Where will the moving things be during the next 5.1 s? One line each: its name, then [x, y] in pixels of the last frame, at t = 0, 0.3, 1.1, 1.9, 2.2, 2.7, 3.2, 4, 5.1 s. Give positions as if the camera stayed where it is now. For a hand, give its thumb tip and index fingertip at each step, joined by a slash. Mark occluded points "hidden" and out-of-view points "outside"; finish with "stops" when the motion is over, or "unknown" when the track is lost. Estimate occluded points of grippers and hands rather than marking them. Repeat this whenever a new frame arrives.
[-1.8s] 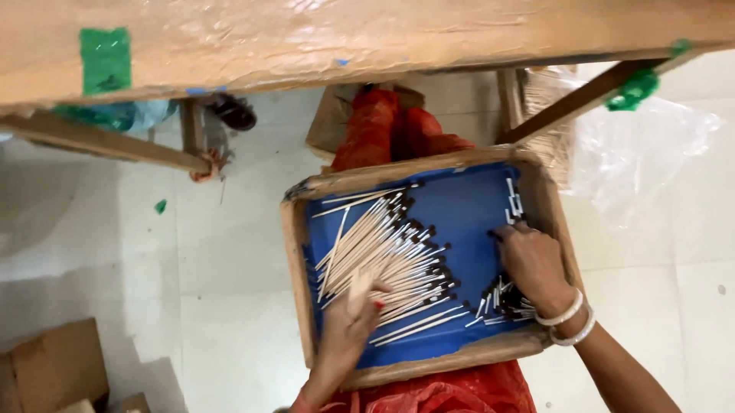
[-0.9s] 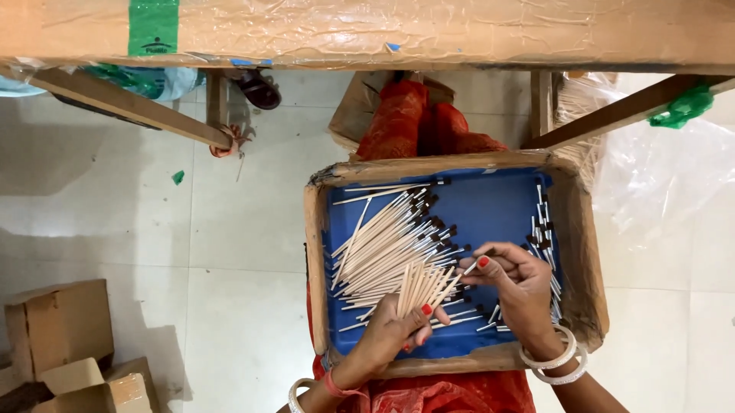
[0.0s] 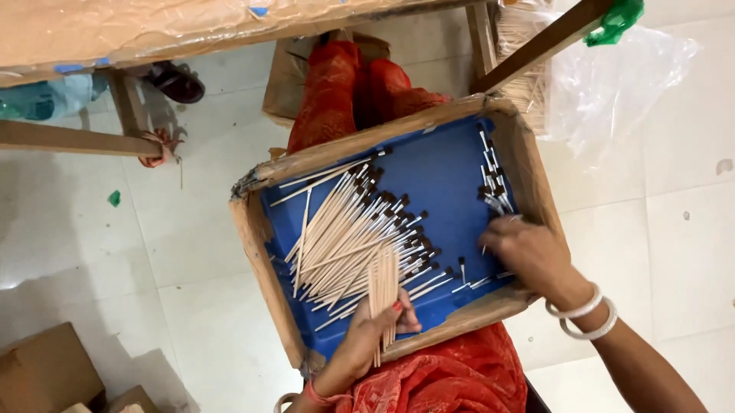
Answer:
bundle of wooden sticks: [384, 294] [382, 287] [388, 300] [361, 292] [375, 294] [379, 292] [385, 290] [393, 288] hidden
black brush head with metal ferrule: hidden hidden hidden [478, 250] [451, 253] [450, 250] hidden hidden hidden
left hand: [398, 302]/[408, 304] [390, 296]/[406, 304] [399, 308]/[407, 330] [372, 294]/[388, 286] [395, 301]/[414, 316] [400, 304]/[417, 323] [339, 299]/[351, 273] [396, 300]/[413, 302] [348, 295]/[360, 266]
right hand: [502, 248]/[483, 240] [498, 236]/[485, 226] [454, 252]/[445, 249] [472, 254]/[472, 237] [462, 249]/[453, 240] [460, 242]/[453, 237] [450, 235]/[444, 219] [462, 233]/[459, 217] [453, 232]/[452, 215]

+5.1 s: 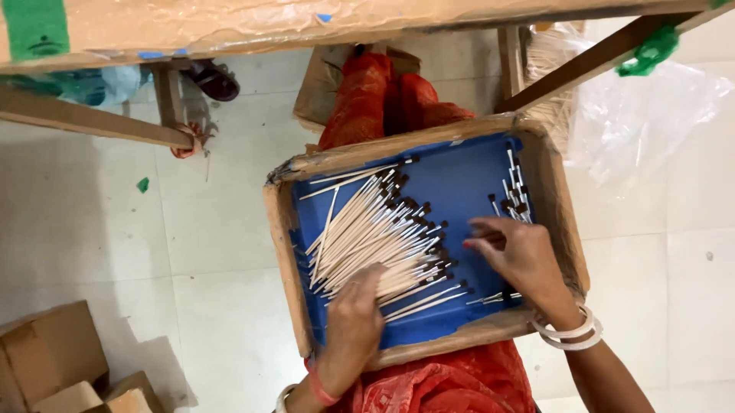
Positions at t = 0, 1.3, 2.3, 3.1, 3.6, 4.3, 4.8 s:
bundle of wooden sticks: hidden [412, 299] [407, 282] [422, 304] [414, 298] stops
black brush head with metal ferrule: hidden hidden [485, 241] [480, 274] [469, 281] [460, 278] hidden
left hand: [366, 296]/[380, 268] [413, 311]/[421, 326] [400, 299]/[419, 295] [420, 316]/[429, 331] [408, 307]/[420, 321] [395, 309]/[409, 306] [352, 293]/[357, 274]
right hand: [471, 245]/[472, 229] [464, 256]/[456, 253] [498, 260]/[501, 251] [482, 271]/[472, 271] [472, 278]/[465, 276] [464, 274]/[454, 272] [488, 219]/[493, 218]

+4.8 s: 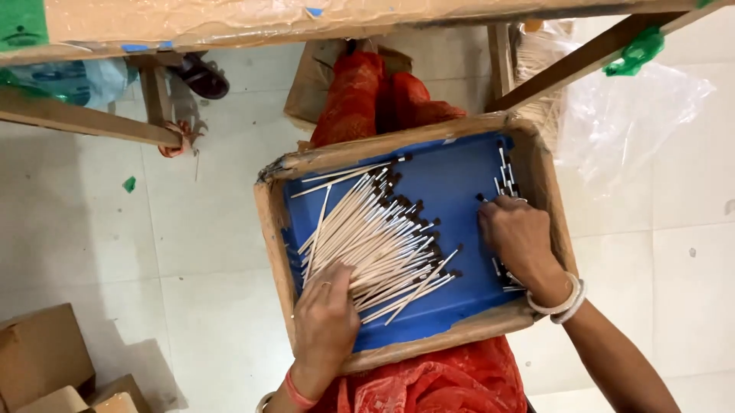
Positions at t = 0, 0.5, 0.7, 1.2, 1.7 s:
bundle of wooden sticks: [401, 293] [399, 293] [401, 297] [396, 287] [392, 277]
left hand: [344, 288]/[350, 269] [399, 301]/[407, 321] [402, 302]/[410, 322] [350, 295]/[358, 276] [387, 284]/[402, 290]
right hand: [481, 214]/[486, 212] [462, 255]/[453, 252] [455, 258]/[445, 258] [451, 238]/[449, 227] [485, 212]/[488, 204]

